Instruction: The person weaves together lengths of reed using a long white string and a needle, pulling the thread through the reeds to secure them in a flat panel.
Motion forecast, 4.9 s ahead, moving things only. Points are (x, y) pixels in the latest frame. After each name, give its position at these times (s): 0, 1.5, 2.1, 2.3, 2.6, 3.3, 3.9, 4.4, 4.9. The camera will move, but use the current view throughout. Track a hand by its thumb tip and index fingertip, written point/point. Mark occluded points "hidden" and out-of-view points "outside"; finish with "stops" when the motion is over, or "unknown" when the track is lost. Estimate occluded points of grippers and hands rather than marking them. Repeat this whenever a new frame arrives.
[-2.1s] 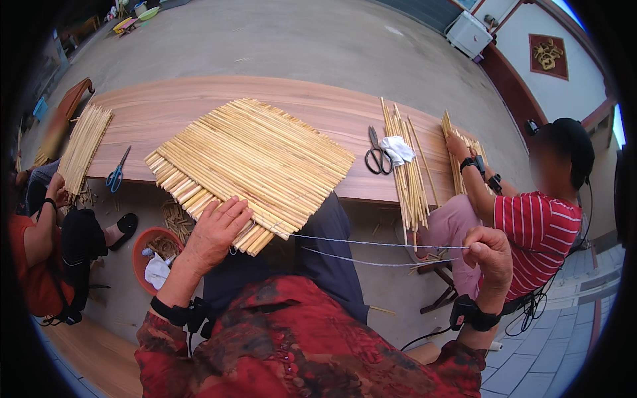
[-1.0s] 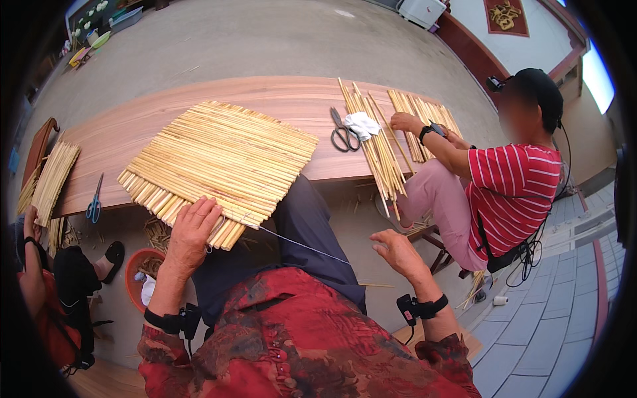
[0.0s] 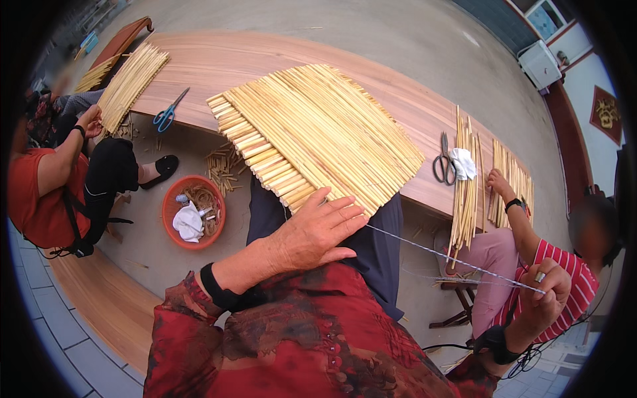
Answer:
long white string: (453, 259) (407, 243) (417, 214) (414, 195) (450, 190) (335, 355) (393, 325) (449, 256) (364, 275)
left hand: (347, 251)/(364, 221) (406, 256)/(409, 229) (358, 213)/(361, 213) (354, 205)/(358, 204) (379, 217)/(383, 211) outside/(328, 394) (404, 297)/(425, 285) (364, 219)/(365, 215) (353, 241)/(361, 220)
right hand: (546, 297)/(534, 295) (419, 247)/(419, 244) (455, 222)/(453, 223) (479, 199)/(475, 199) (540, 172)/(535, 171) (405, 250)/(407, 242) (397, 266)/(387, 271) (507, 288)/(501, 290) (444, 285)/(442, 285)

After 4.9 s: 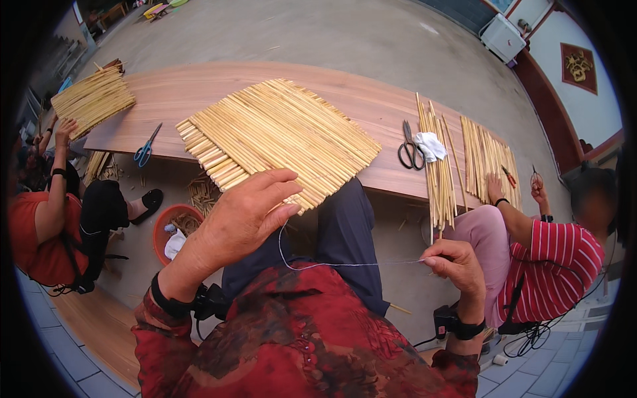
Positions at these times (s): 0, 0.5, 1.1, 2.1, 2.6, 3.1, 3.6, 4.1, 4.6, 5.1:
long white string: (333, 265) (322, 240) (313, 245) (311, 246) (291, 266) (296, 263) (293, 257) stops
metal sewing needle: hidden (353, 225) hidden hidden (342, 243) (353, 233) (334, 212) (319, 214) (302, 202) (300, 206)
left hand: (296, 217)/(302, 197) (281, 252)/(288, 254) (238, 269)/(247, 267) (260, 288)/(267, 286) (233, 246)/(238, 236) (246, 233)/(263, 195) (256, 212)/(278, 190) (259, 211)/(278, 191) (257, 213)/(276, 192) (262, 216)/(278, 191)
right hand: (423, 260)/(423, 261) (380, 235)/(380, 232) (415, 208)/(417, 206) (402, 169)/(397, 154) (349, 246)/(346, 243) (357, 237)/(352, 238) (348, 213)/(338, 210) (329, 218)/(325, 219) (312, 208)/(308, 204) (315, 211)/(306, 204)

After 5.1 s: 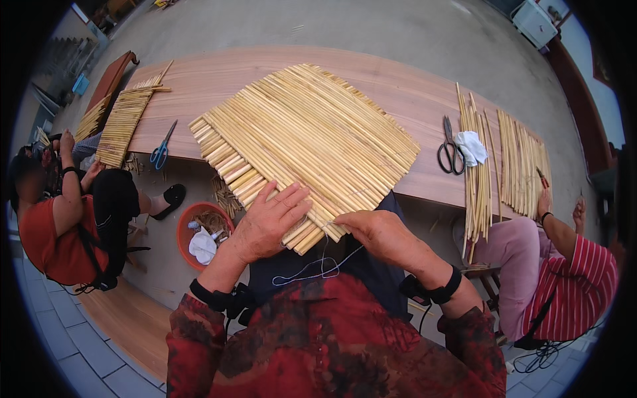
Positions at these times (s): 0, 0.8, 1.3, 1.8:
left hand: (289, 229)/(307, 204) (296, 248)/(310, 205) stops
right hand: (348, 229)/(338, 221) (363, 234)/(347, 227) (363, 232)/(348, 227) (364, 228)/(353, 227)

